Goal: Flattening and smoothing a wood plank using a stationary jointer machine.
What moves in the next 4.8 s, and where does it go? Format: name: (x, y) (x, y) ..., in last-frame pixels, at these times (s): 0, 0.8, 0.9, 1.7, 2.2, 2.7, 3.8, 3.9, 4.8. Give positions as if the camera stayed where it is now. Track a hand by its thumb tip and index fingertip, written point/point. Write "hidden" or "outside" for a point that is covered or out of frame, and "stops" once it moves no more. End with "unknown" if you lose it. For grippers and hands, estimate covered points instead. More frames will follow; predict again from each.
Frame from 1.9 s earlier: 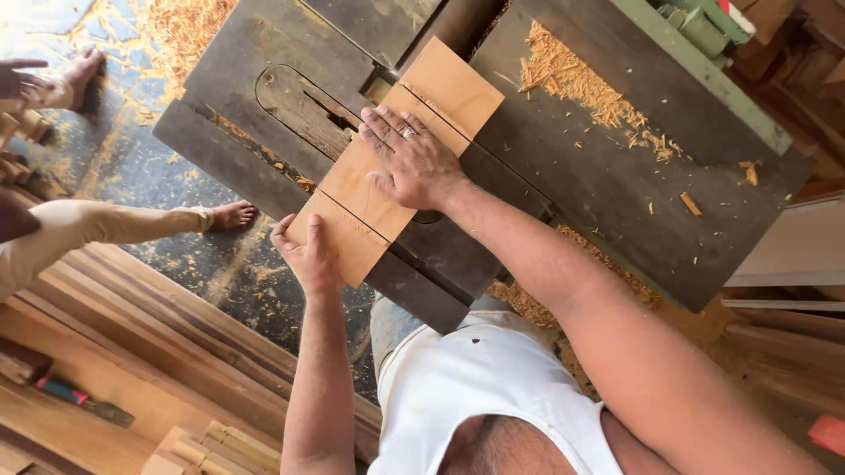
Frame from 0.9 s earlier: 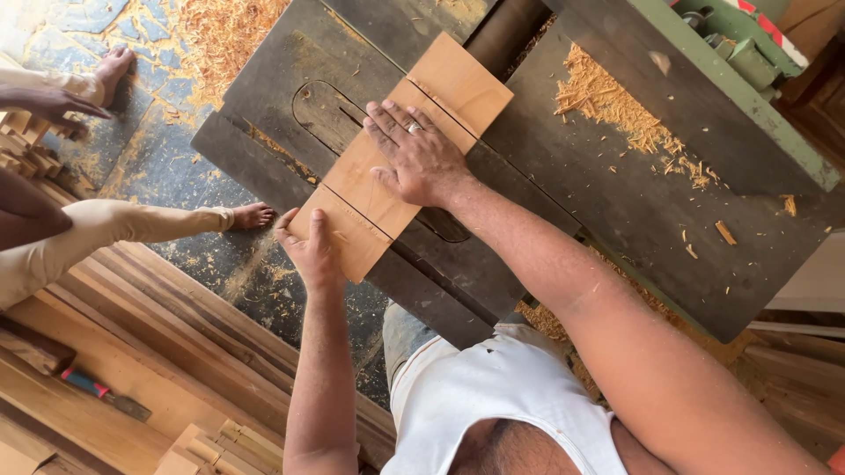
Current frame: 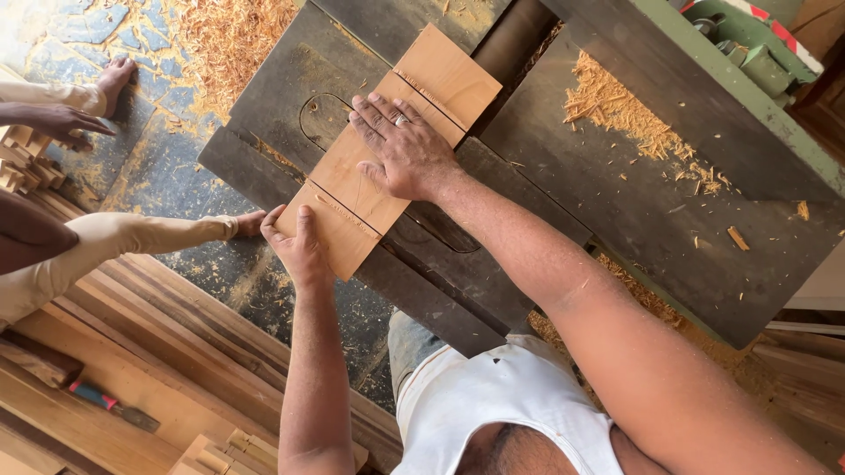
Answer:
light wooden plank with grooves: (387, 152) (367, 148) (359, 147) (334, 365) (346, 361) (350, 347) (364, 353) (382, 376) (370, 409)
left hand: (301, 209)/(282, 208) (289, 211)/(270, 210) (284, 220)/(263, 219) (279, 448)/(263, 446) (282, 441)/(267, 435) (284, 406)/(292, 383) (288, 407)/(286, 385) (284, 433)/(270, 400) (278, 443)/(263, 419)
right hand: (362, 166)/(355, 111) (342, 161)/(330, 106) (332, 166)/(316, 111) (420, 288)/(418, 254) (428, 271)/(421, 251) (415, 243)/(407, 254) (445, 323)/(430, 275) (483, 346)/(475, 296) (451, 398)/(438, 374)

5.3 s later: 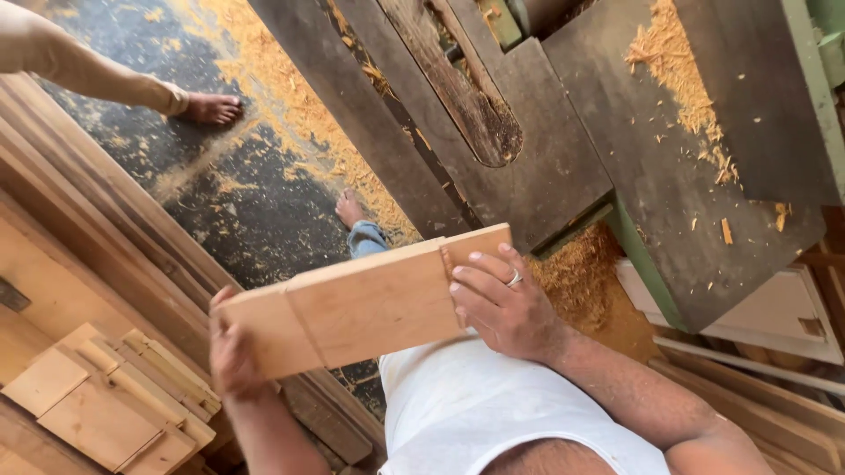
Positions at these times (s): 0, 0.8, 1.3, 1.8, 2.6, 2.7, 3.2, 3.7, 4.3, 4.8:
light wooden plank with grooves: (372, 306) (500, 234) (490, 213) (492, 205) (497, 205) (501, 203) (483, 177) (471, 154) (466, 123) (462, 123)
left hand: (247, 326)/(236, 297) (381, 196)/(385, 197) (392, 182)/(399, 186) (375, 192)/(387, 196) (365, 181)/(384, 184) (356, 183)/(376, 186) (336, 216)/(344, 194) (395, 214)/(345, 187) (375, 167)/(336, 153) (368, 159)/(332, 145)
right hand: (461, 310)/(456, 287) (495, 235)/(512, 191) (480, 226)/(499, 178) (480, 221)/(500, 174) (486, 216)/(504, 170) (487, 215)/(504, 170) (462, 184)/(480, 140) (474, 170)/(494, 116) (459, 134)/(479, 75) (450, 129)/(471, 70)

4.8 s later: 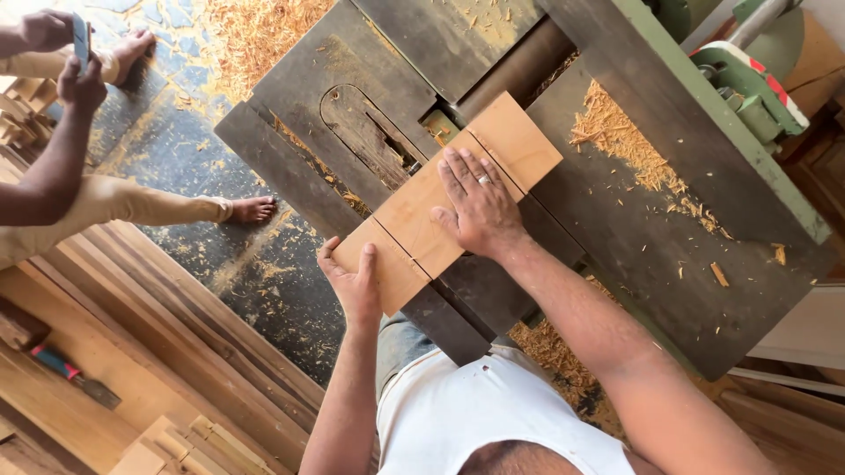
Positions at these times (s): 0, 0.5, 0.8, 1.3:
light wooden plank with grooves: (446, 203) (439, 197) (437, 190) (426, 169)
left hand: (368, 246)/(337, 238) (361, 241)/(330, 233) (357, 236)/(326, 230) (342, 222)/(311, 218)
right hand: (435, 211)/(445, 159) (428, 204)/(439, 151) (425, 198)/(435, 145) (409, 179)/(417, 123)

